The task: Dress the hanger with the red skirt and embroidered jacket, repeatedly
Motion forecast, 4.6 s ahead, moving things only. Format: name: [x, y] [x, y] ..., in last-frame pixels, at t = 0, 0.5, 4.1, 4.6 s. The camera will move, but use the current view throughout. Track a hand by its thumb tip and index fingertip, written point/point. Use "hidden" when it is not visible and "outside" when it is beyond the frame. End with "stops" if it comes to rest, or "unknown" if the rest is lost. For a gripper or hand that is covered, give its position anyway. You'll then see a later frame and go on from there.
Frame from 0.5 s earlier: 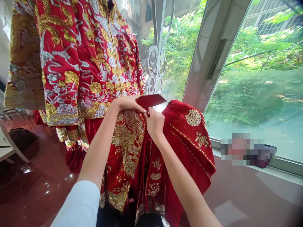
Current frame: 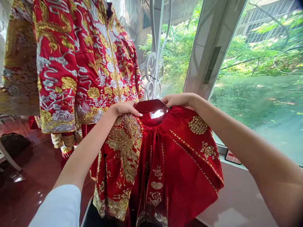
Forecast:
red jacket with gold phoenix embroidery: [119, 158] [118, 157] [178, 154] [167, 157]
left hand: [141, 117]/[147, 112] [143, 113]/[144, 111] [130, 114]/[126, 110] [129, 113]/[123, 108]
right hand: [162, 113]/[160, 112] [152, 106]/[152, 107] unknown

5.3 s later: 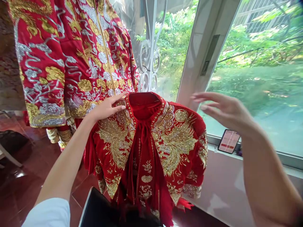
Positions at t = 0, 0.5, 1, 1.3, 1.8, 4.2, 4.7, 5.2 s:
red jacket with gold phoenix embroidery: [154, 148] [149, 150] [148, 147] [145, 143] [144, 142] [149, 140] [152, 134] [150, 135]
left hand: [126, 107]/[126, 98] [130, 94]/[124, 104] [120, 113]/[118, 106] [123, 113]/[112, 102] [101, 120]/[97, 118] unknown
right hand: [194, 111]/[189, 103] [155, 98]/[171, 102] [176, 110]/[168, 112] [167, 115]/[172, 104] [182, 116]/[183, 110] [127, 153]/[131, 140] [164, 204]/[166, 199] [162, 216]/[160, 212]

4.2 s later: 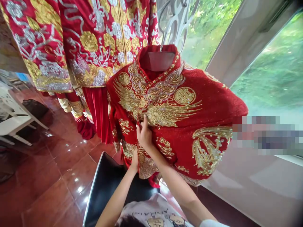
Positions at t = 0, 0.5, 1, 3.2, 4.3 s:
red jacket with gold phoenix embroidery: [161, 117] [162, 113] [160, 113] [160, 109] [160, 109]
right hand: [136, 127]/[141, 115] [165, 172]/[167, 168] [163, 180]/[161, 177] [152, 165]/[151, 163] [146, 167]/[147, 170]

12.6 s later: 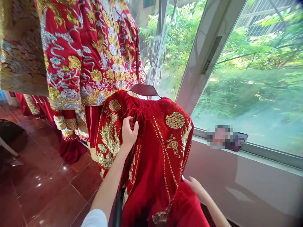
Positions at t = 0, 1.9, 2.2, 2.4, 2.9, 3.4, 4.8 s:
red jacket with gold phoenix embroidery: [187, 208] [191, 221] stops
left hand: [135, 121]/[132, 118] [140, 169]/[137, 169] [145, 117]/[150, 115] [137, 121]/[142, 125] [131, 156]/[133, 159] [140, 136]/[139, 137] [122, 107]/[118, 93]
right hand: [187, 173]/[188, 175] [147, 118]/[144, 110] [152, 117]/[148, 118] [152, 122]/[145, 117] [170, 200]/[170, 197] [145, 138]/[144, 140] [165, 111]/[176, 99]

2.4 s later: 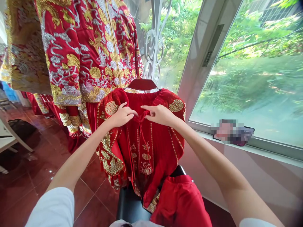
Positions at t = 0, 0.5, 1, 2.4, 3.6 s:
red pleated drawstring skirt: [143, 144] [143, 143] [142, 149] [140, 144] [136, 159]
left hand: [134, 116]/[139, 119] [128, 148]/[130, 151] [138, 130]/[137, 131] [119, 103]/[115, 89] [105, 128]/[108, 128]
right hand: [148, 117]/[142, 111] [163, 187]/[164, 184] [142, 132]/[142, 134] [161, 105]/[172, 93] [176, 120]/[170, 122]

